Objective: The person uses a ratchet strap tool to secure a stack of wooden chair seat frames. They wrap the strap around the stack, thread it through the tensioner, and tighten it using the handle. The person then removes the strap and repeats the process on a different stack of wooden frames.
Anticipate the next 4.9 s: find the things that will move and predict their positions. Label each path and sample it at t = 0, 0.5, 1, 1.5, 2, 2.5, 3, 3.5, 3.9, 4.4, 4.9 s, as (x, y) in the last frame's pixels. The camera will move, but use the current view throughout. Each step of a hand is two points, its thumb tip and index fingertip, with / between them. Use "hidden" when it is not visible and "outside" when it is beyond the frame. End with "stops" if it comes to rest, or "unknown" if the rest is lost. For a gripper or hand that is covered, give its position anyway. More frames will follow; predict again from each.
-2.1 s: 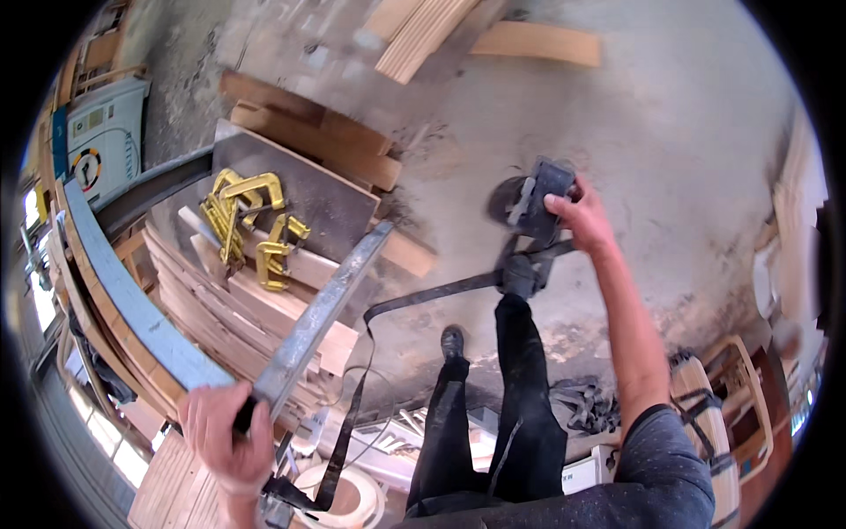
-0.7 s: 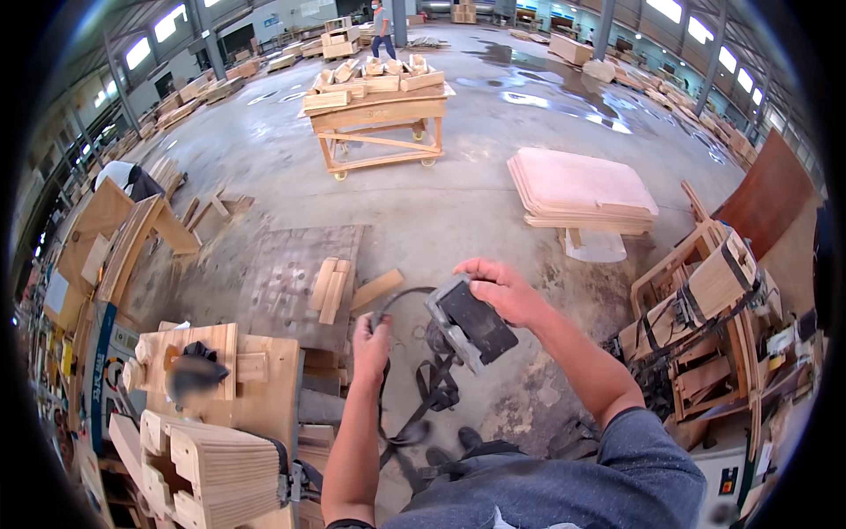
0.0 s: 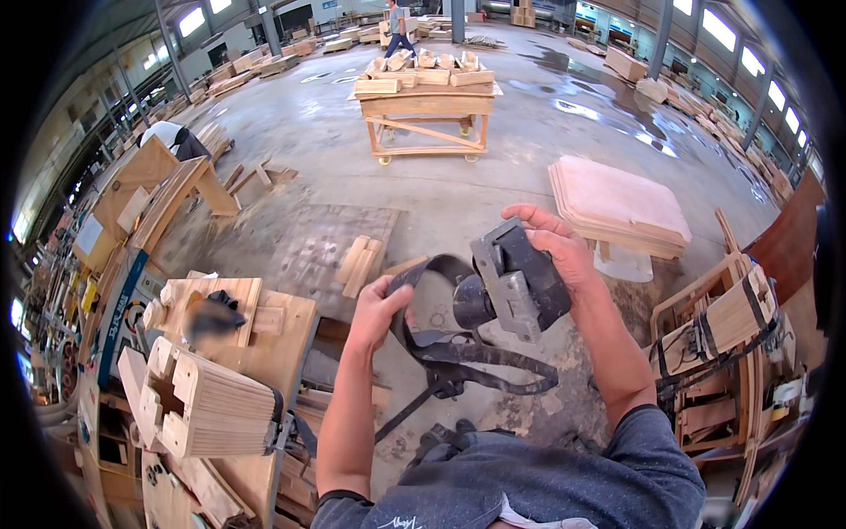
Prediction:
metal band clamp with black strap: (516, 280) (535, 253) (541, 244) (536, 244) (526, 263) (503, 234) (472, 360) (450, 259) (420, 251) (435, 275) (459, 294)
left hand: (413, 298)/(413, 289) (456, 313)/(462, 310) (433, 299)/(494, 304) (464, 304)/(465, 300) (434, 268)/(437, 276) (387, 293)/(419, 299) (460, 299)/(487, 289) (467, 296)/(465, 261) (450, 307)/(463, 269) (452, 350)/(493, 303) (463, 331)/(436, 278)
right hand: (528, 236)/(506, 212) (557, 208)/(539, 181) (562, 199)/(546, 172) (553, 198)/(529, 179) (537, 214)/(512, 195) (532, 204)/(525, 177) (504, 356)/(481, 349) (490, 339)/(487, 279) (446, 317)/(442, 284) (468, 343)/(455, 322) (488, 332)/(463, 321)

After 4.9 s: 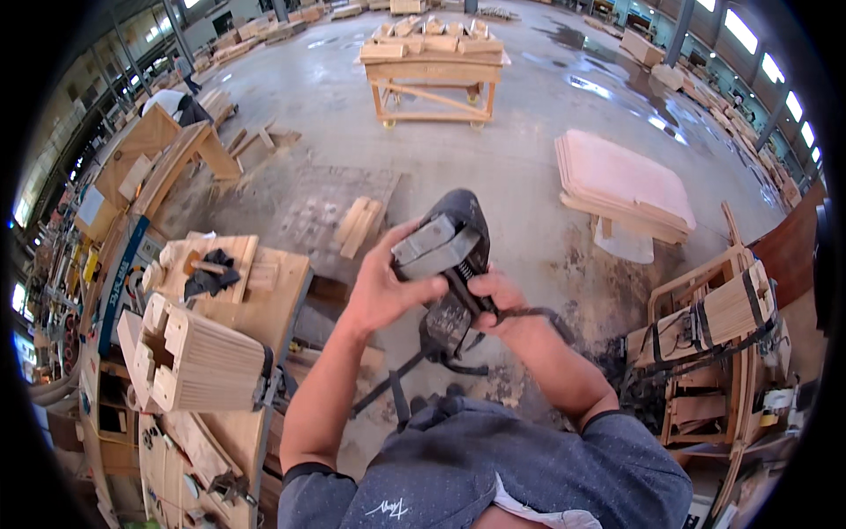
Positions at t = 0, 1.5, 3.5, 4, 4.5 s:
metal band clamp with black strap: (440, 245) (442, 246) hidden (531, 280) (535, 43)
left hand: (441, 281)/(418, 228) (448, 286)/(440, 253) unknown
right hand: (468, 285)/(444, 273) (450, 201)/(456, 151) unknown

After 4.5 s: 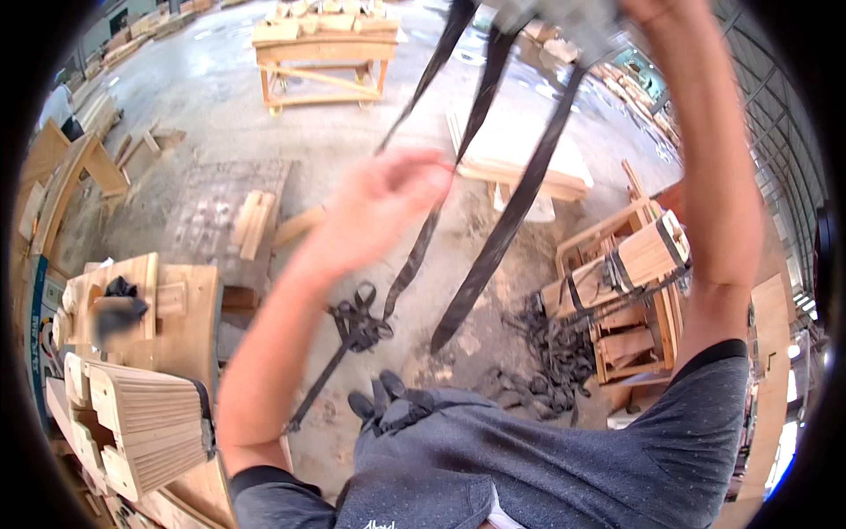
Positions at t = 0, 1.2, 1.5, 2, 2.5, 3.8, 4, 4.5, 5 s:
metal band clamp with black strap: (562, 20) (425, 153) (393, 197) (389, 219) (403, 225) (400, 230) (403, 239) (397, 238) (429, 256)
left hand: (473, 176)/(463, 161) (439, 247)/(435, 246) (347, 196)/(405, 169) (333, 211)/(390, 185) (342, 217)/(412, 196) (454, 292)/(431, 255) (440, 281)/(429, 255) (445, 249)/(428, 215) (451, 298)/(445, 258)

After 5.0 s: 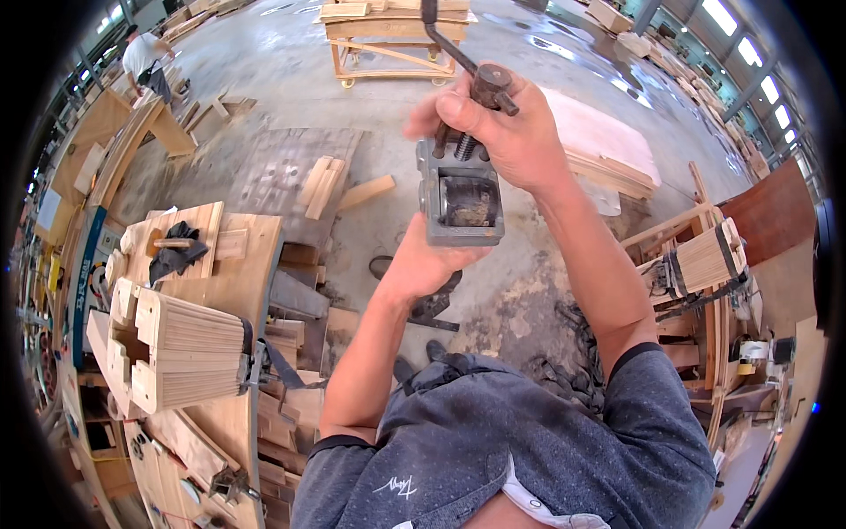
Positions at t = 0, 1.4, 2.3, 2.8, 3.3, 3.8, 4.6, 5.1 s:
metal band clamp with black strap: (460, 196) (508, 101) (457, 78) (405, 149) (402, 217) (285, 347) (301, 356) (259, 338)
left hand: (483, 245)/(481, 209) (451, 303)/(447, 306) (446, 354)/(443, 342) (453, 307)/(454, 309) (458, 255)/(469, 245) (408, 379)/(419, 315) (363, 365)/(360, 351) (307, 391)/(281, 366)
right hand: (442, 100)/(453, 108) outside outside (364, 28)/(373, 63) (336, 103)/(366, 124) (208, 238)/(254, 237) (256, 357)/(255, 301) (218, 294)/(236, 245)

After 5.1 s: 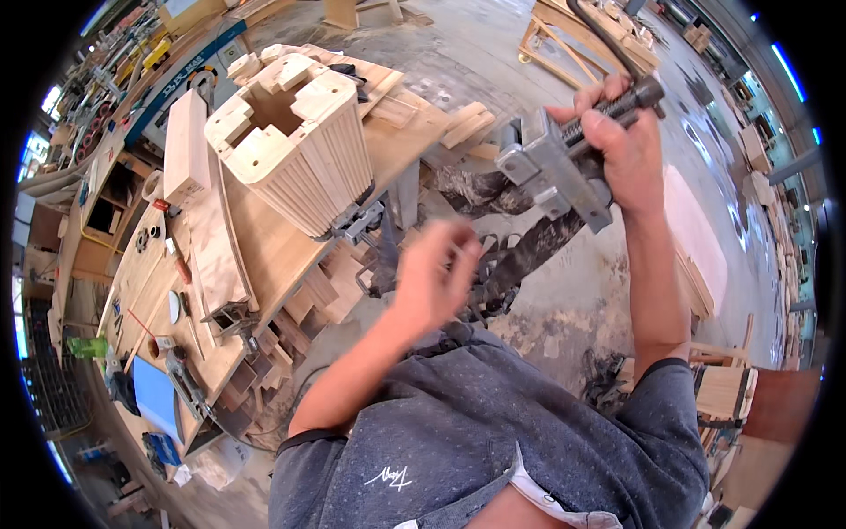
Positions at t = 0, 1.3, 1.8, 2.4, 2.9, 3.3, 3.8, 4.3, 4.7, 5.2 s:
metal band clamp with black strap: (555, 169) (604, 82) (475, 56) (478, 115) (439, 164) (428, 179) (466, 229) (463, 239) (459, 239) (476, 245)
left hand: (488, 254)/(477, 217) (196, 222)/(219, 230) (187, 112)/(195, 129) (277, 50)/(268, 69) (225, 106)/(230, 106) (204, 123)/(206, 120) (221, 110)/(229, 119) (227, 94)/(238, 106) (224, 170)/(239, 173) (250, 205)/(247, 214)
right hand: (585, 113)/(602, 101) (656, 63)/(651, 61) (541, 39)/(552, 43) (546, 119)/(543, 124) (515, 170)/(523, 172) (492, 164)/(502, 166) (517, 207)/(522, 207) (503, 213)/(506, 216) (511, 219)/(507, 225) (512, 214)/(508, 220)

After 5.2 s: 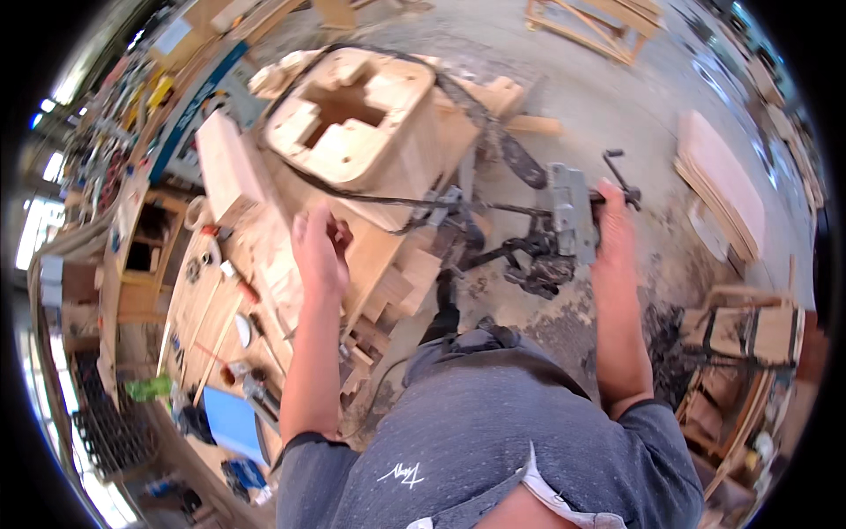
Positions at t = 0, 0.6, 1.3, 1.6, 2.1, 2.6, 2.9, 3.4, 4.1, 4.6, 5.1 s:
metal band clamp with black strap: (570, 214) (561, 196) (487, 156) (451, 150) (426, 162) (426, 157) (431, 156) (431, 160) (424, 159) (424, 160) (428, 170)
left hand: (336, 210)/(334, 219) (527, 290)/(509, 248) (324, 300)/(326, 280) (273, 307)/(269, 293) (282, 318)/(285, 292) (279, 137)/(280, 131) (275, 134)/(284, 135) (278, 156)/(280, 153) (347, 186)/(321, 160) (290, 78)/(289, 73) (342, 49)/(348, 57)
right hand: (599, 181)/(594, 187) (598, 166)/(593, 174) (530, 130)/(531, 135) (496, 123)/(501, 128) (455, 141)/(484, 143) (460, 145)/(463, 149) (460, 146)/(465, 151) (456, 148)/(463, 155) (457, 150)/(455, 151) (456, 149)/(464, 155) (453, 153)/(473, 161)

